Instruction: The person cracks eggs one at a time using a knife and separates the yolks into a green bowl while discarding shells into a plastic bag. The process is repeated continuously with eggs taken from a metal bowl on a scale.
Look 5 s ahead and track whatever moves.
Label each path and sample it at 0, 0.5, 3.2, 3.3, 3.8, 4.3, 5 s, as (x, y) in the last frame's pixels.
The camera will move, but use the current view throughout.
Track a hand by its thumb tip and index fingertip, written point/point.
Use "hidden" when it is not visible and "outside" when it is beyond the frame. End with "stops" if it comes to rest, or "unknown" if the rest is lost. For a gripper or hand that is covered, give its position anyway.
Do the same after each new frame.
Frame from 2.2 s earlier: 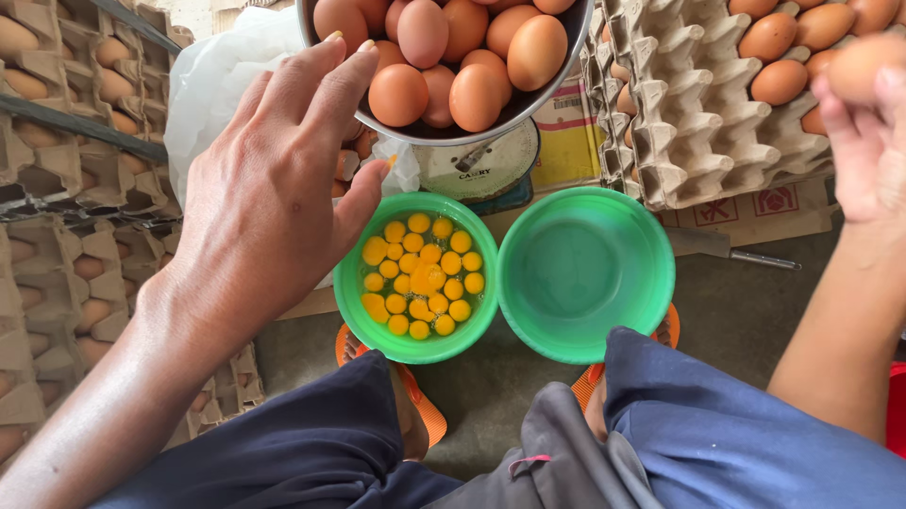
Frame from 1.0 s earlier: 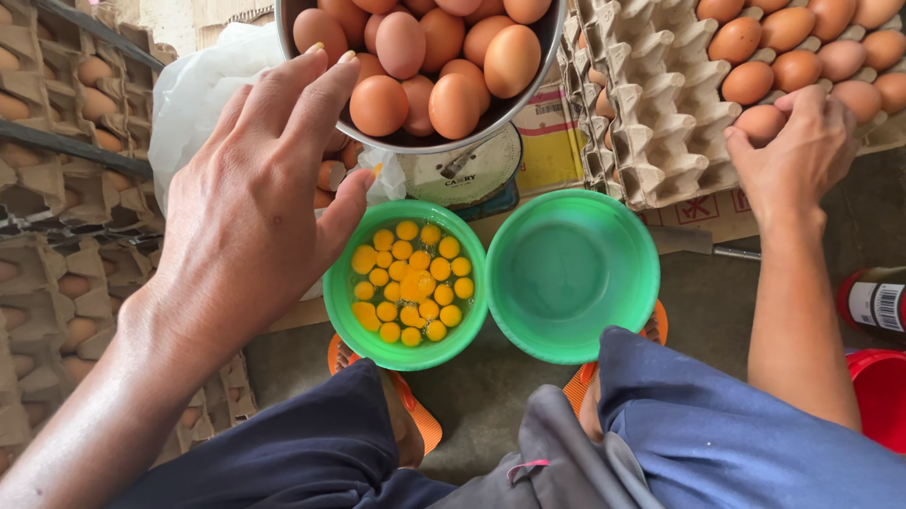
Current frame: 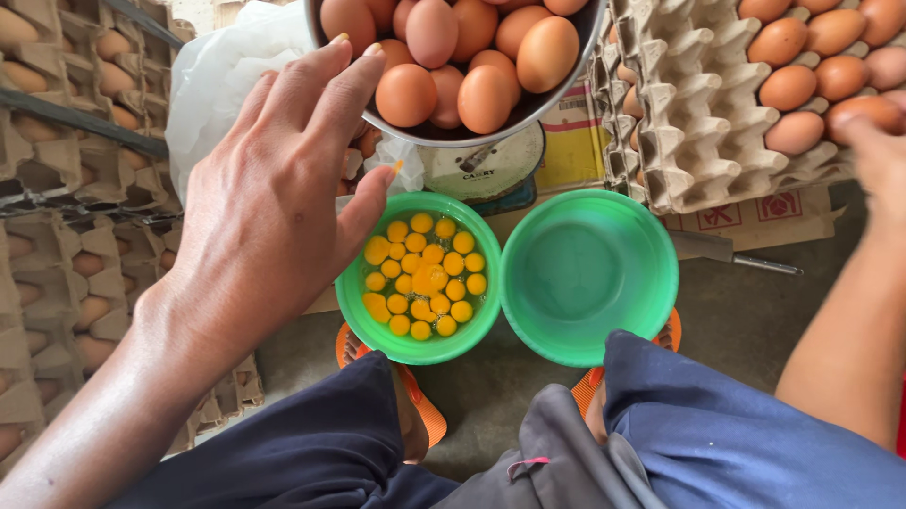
brown egg: (864, 117) outside (529, 32) stops
pinkish brown egg: hidden hidden (886, 117) (886, 112) (853, 119) (821, 124) (821, 124)
left hand: (386, 181)/(374, 48) (393, 69)/(381, 29) (432, 86)/outside (430, 88)/outside (406, 90)/(352, 18) (403, 94)/(341, 37) (332, 191)/(304, 24)
right hand: (825, 119)/(865, 92) (593, 68)/(596, 21) (848, 117)/(851, 112) (850, 129)/(853, 126) (827, 138)/(859, 107) unknown

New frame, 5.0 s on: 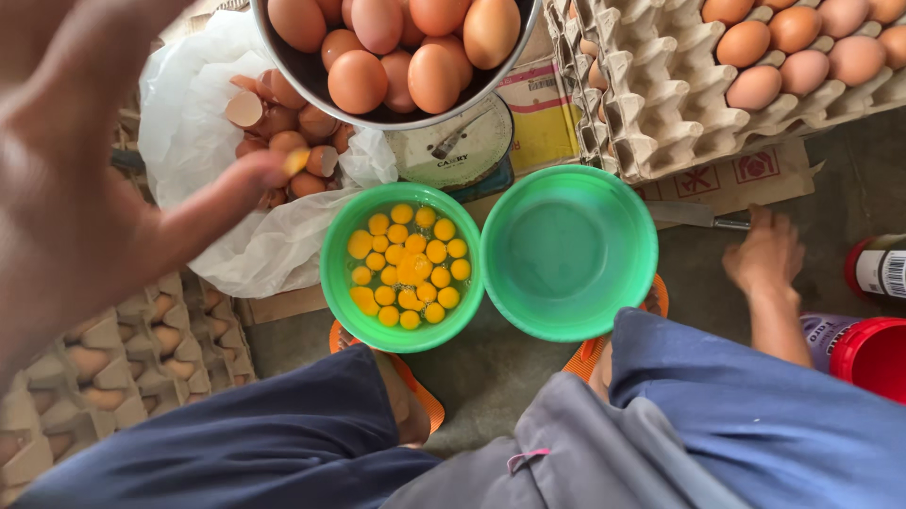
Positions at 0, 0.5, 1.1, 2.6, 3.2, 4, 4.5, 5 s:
steel kitchen knife: (704, 216) (700, 221) (648, 236) (556, 201) (668, 176) (743, 143) (636, 147) (521, 203)
green bowl full of yolks: (403, 267) (403, 267) (406, 263) (356, 306) (360, 296) stops
wide green plastic bowl: (569, 253) (569, 253) (569, 253) (502, 238) (506, 231) stops
brown egg: (439, 9) (439, 9) (439, 9) (439, 9) hidden hidden (409, 16) (497, 224)
left hand: (271, 180)/(206, 10) (476, 407)/(452, 332) (357, 300)/(326, 295) (297, 337)/(290, 330) (309, 209)/(297, 200) unknown
right hand: (737, 240)/(754, 209) (743, 245)/(750, 237) (670, 278)/(676, 269) (580, 247)/(589, 248) (656, 231)/(652, 230) (689, 218)/(679, 212) (651, 247)/(653, 220) (583, 253)/(566, 218)

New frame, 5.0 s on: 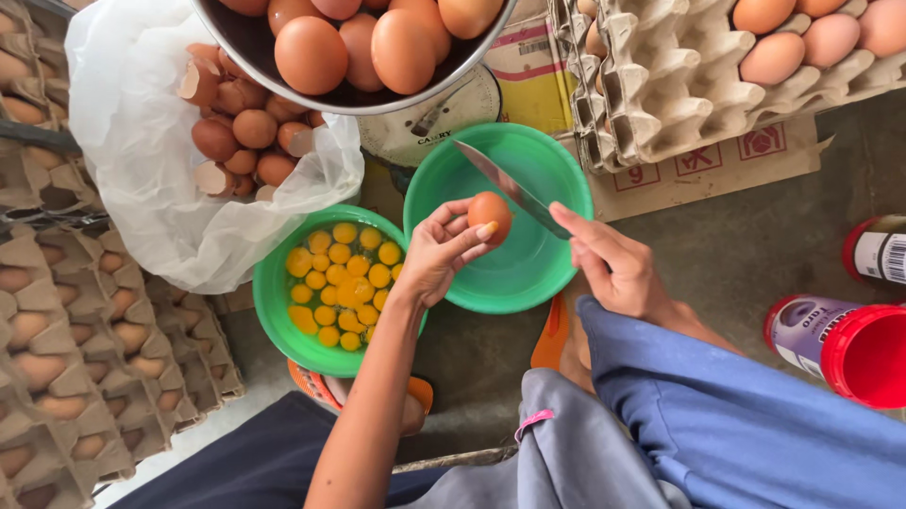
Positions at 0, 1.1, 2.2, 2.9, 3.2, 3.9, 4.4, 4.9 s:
steel kitchen knife: (515, 192) (511, 165) (519, 154) (515, 151) (521, 145) (543, 122) (605, 98) (651, 96)
brown egg: (488, 218) (511, 221) (514, 222) (510, 222) (512, 221) (513, 226) (297, 135) hidden
left hand: (484, 229)/(483, 201) (506, 233)/(511, 200) (524, 249)/(520, 182) (517, 250)/(515, 181) (513, 253)/(524, 177) (502, 249)/(544, 201) (345, 158)/(298, 82) (372, 83)/(351, 12)
right hand: (582, 248)/(565, 212) (536, 233)/(538, 204) (538, 231)/(540, 210) (537, 229)/(531, 207) (544, 221)/(536, 201) (546, 209)/(545, 176) (581, 199)/(586, 165) (607, 188)/(616, 153)

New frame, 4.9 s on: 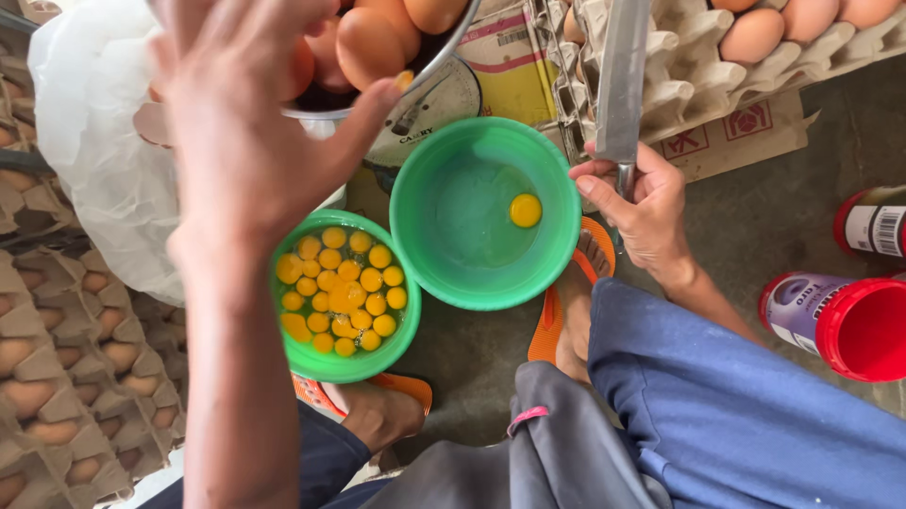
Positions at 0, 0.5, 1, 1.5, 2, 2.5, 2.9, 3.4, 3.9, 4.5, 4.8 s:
steel kitchen knife: (620, 85) (625, 97) (503, 175) (505, 155) (496, 145) (495, 147) (506, 137) (520, 123) (602, 95) (618, 94) (556, 139)
brown egg: (369, 49) (379, 54) (498, 201) (499, 194) (498, 207) (500, 210) (497, 208) (491, 210) (165, 120) hidden hidden
brown egg: (290, 65) (290, 65) (290, 65) (290, 65) (290, 65) (290, 65) (290, 65) (290, 65) (290, 65) (269, 46) (473, 218)
left hand: (320, 99)/(285, 28) (393, 118)/(355, 44) (481, 203)/(490, 181) (486, 203)/(492, 179) (500, 203)/(500, 185) (504, 214)/(498, 189) (500, 233)/(509, 180) (496, 226)/(490, 177) (191, 140)/(129, 81) (304, 108)/(260, 36) (459, 223)/(466, 183)
right hand: (583, 183)/(590, 146) (604, 185)/(598, 161) (574, 227)/(550, 187) (558, 216)/(549, 167) (513, 220)/(533, 208) (520, 220)/(535, 207) (532, 208)/(530, 179) (523, 216)/(528, 185) (569, 188)/(579, 156) (589, 183)/(590, 158) (595, 211)/(585, 181)

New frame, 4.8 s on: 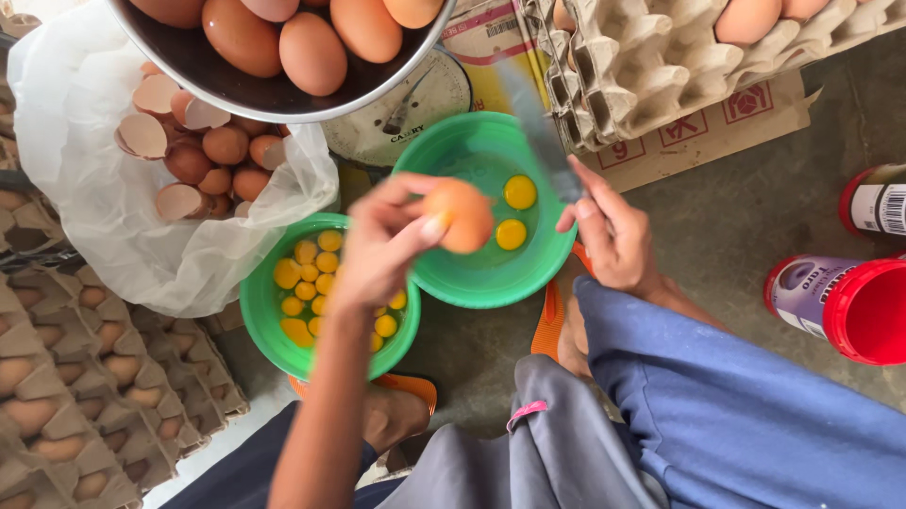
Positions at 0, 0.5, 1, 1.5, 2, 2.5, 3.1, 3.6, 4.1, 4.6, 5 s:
steel kitchen knife: (541, 130) (492, 153) (497, 124) (486, 143) (496, 144) (483, 157) (554, 94) (583, 91) (590, 93) (486, 147) (498, 138)
brown egg: (457, 216) (489, 189) (497, 200) (497, 204) (496, 201) (491, 207) (165, 138) hidden hidden hidden hidden
tan egg: (412, 9) (412, 9) (412, 9) (412, 9) (412, 9) (412, 9) (412, 9) (414, 1) (455, 122) (479, 194) (488, 195)
left hand: (440, 223)/(447, 180) (477, 196)/(483, 162) (483, 197)/(496, 177) (500, 209)/(497, 182) (499, 218)/(494, 177) (494, 220)/(487, 187) (191, 154)/(114, 118) (401, 45)/outside unknown
right hand: (583, 204)/(572, 173) (568, 217)/(546, 178) (516, 206)/(529, 178) (512, 220)/(532, 199) (525, 212)/(528, 180) (511, 221)/(525, 183) (539, 193)/(558, 159) (555, 194)/(574, 159) (567, 190)/(578, 165) (564, 213)/(550, 176) (545, 212)/(540, 160)

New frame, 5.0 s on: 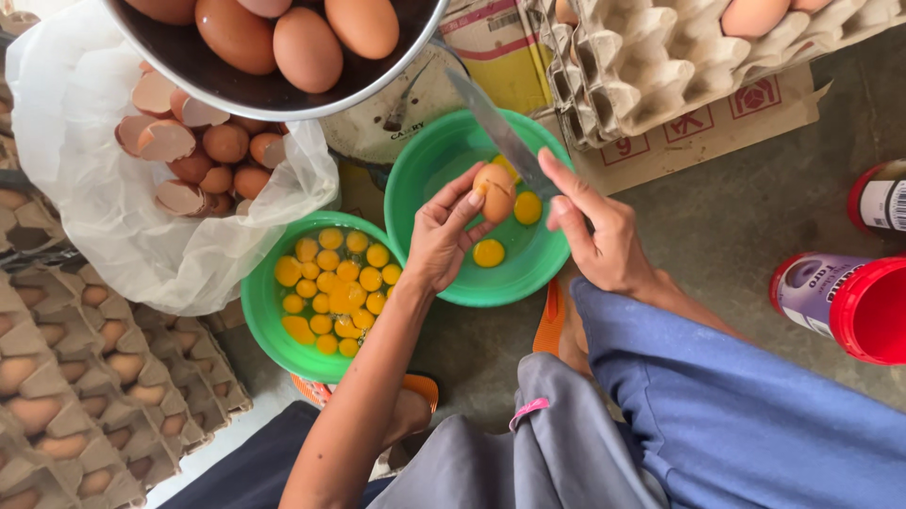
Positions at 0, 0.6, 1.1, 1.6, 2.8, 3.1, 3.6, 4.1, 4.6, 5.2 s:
steel kitchen knife: (503, 136) (487, 148) (501, 140) (531, 128) (570, 90) (540, 111) (512, 98) (491, 127) (498, 131) (530, 122)
tan egg: (493, 192) (499, 207) (498, 198) (429, 190) hidden hidden hidden hidden hidden hidden
pale pink egg: (265, 6) (265, 6) (265, 6) (265, 6) (427, 149) (491, 168) (507, 173) (502, 193) (502, 197) (421, 197)
left hand: (475, 196)/(484, 170) (499, 202)/(501, 182) (506, 213)/(500, 172) (440, 207)/(429, 171) (413, 185)/(398, 107) (487, 181)/(484, 138) (497, 185)/(502, 150) (500, 191)/(502, 166) (507, 212)/(503, 169) (438, 207)/(432, 164)
right hand: (550, 210)/(545, 158) (517, 221)/(533, 200) (529, 210)/(533, 175) (541, 205)/(559, 160) (600, 181)/(598, 136) (583, 196)/(574, 152) (529, 188)/(552, 142) (519, 211)/(528, 184) (531, 208)/(529, 174) (540, 204)/(558, 158)

